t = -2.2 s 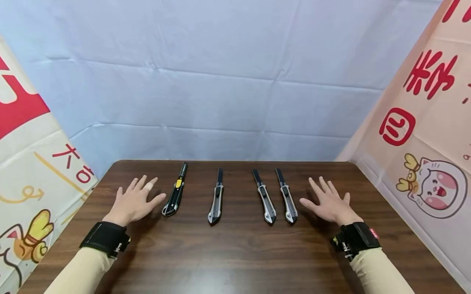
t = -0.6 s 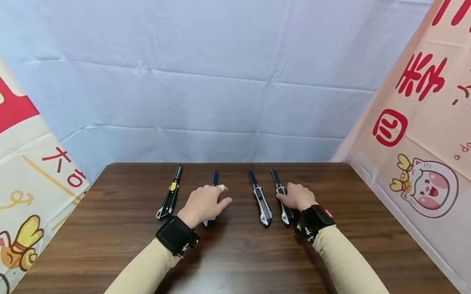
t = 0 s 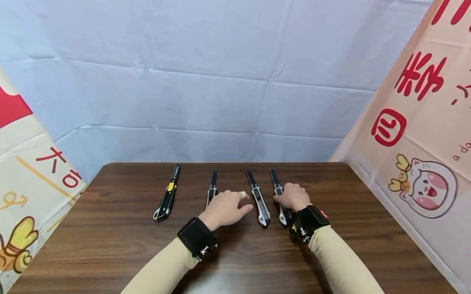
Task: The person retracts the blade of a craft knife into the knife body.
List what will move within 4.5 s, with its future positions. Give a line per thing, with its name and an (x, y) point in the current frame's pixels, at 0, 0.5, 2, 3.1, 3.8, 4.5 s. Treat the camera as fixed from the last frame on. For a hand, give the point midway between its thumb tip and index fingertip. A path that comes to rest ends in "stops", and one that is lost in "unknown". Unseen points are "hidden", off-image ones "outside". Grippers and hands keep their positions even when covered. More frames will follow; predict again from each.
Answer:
left hand: (257, 202) (281, 211) (279, 224) stops
right hand: (285, 200) (285, 197) (274, 184) (275, 187) stops

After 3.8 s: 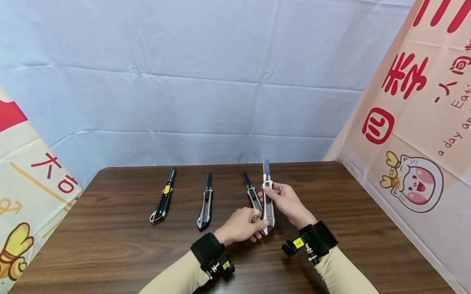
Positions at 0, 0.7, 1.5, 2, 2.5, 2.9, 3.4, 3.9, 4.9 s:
silver and black craft knife: (269, 203) (268, 201) (267, 205) (261, 208) (254, 206) (248, 204) (245, 204) stops
left hand: (273, 224) (275, 223) (273, 228) (268, 231) (261, 226) (255, 224) (251, 225) (250, 224) (246, 224)
right hand: (269, 188) (269, 189) (268, 194) (262, 198) (255, 197) (250, 197) (247, 198) stops

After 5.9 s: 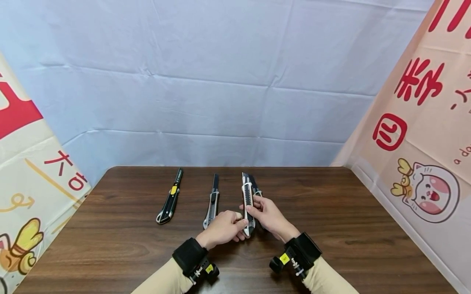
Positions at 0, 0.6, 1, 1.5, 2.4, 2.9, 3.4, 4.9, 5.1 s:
silver and black craft knife: (248, 205) (247, 203) (248, 203) (249, 202) (247, 201) (248, 202) (259, 201) (302, 198) (303, 199)
right hand: (250, 203) (250, 202) (252, 203) (251, 205) (250, 204) (254, 204) (266, 202) (311, 199) (312, 195)

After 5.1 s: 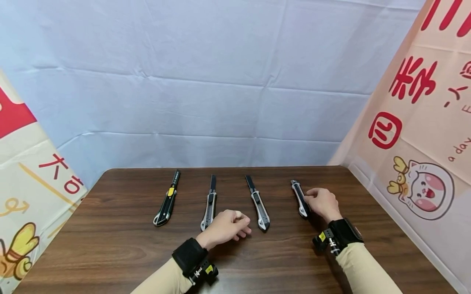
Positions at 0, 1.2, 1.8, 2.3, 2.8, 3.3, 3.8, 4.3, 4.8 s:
silver and black craft knife: (258, 205) (257, 203) (251, 203) (245, 202) stops
right hand: (309, 195) (263, 206) (257, 202) (251, 200) (248, 190) (243, 189) stops

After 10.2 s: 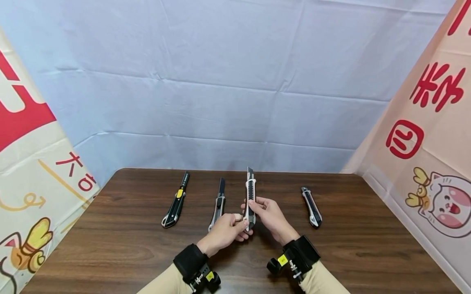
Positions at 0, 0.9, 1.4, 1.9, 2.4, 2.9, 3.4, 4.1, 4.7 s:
silver and black craft knife: (251, 203) (249, 203) (249, 203) (250, 200) (248, 199) (248, 199) (248, 199) (254, 202) (281, 204)
right hand: (252, 201) (252, 203) (251, 203) (252, 202) (251, 202) (250, 204) (250, 204) (258, 208) (288, 208)

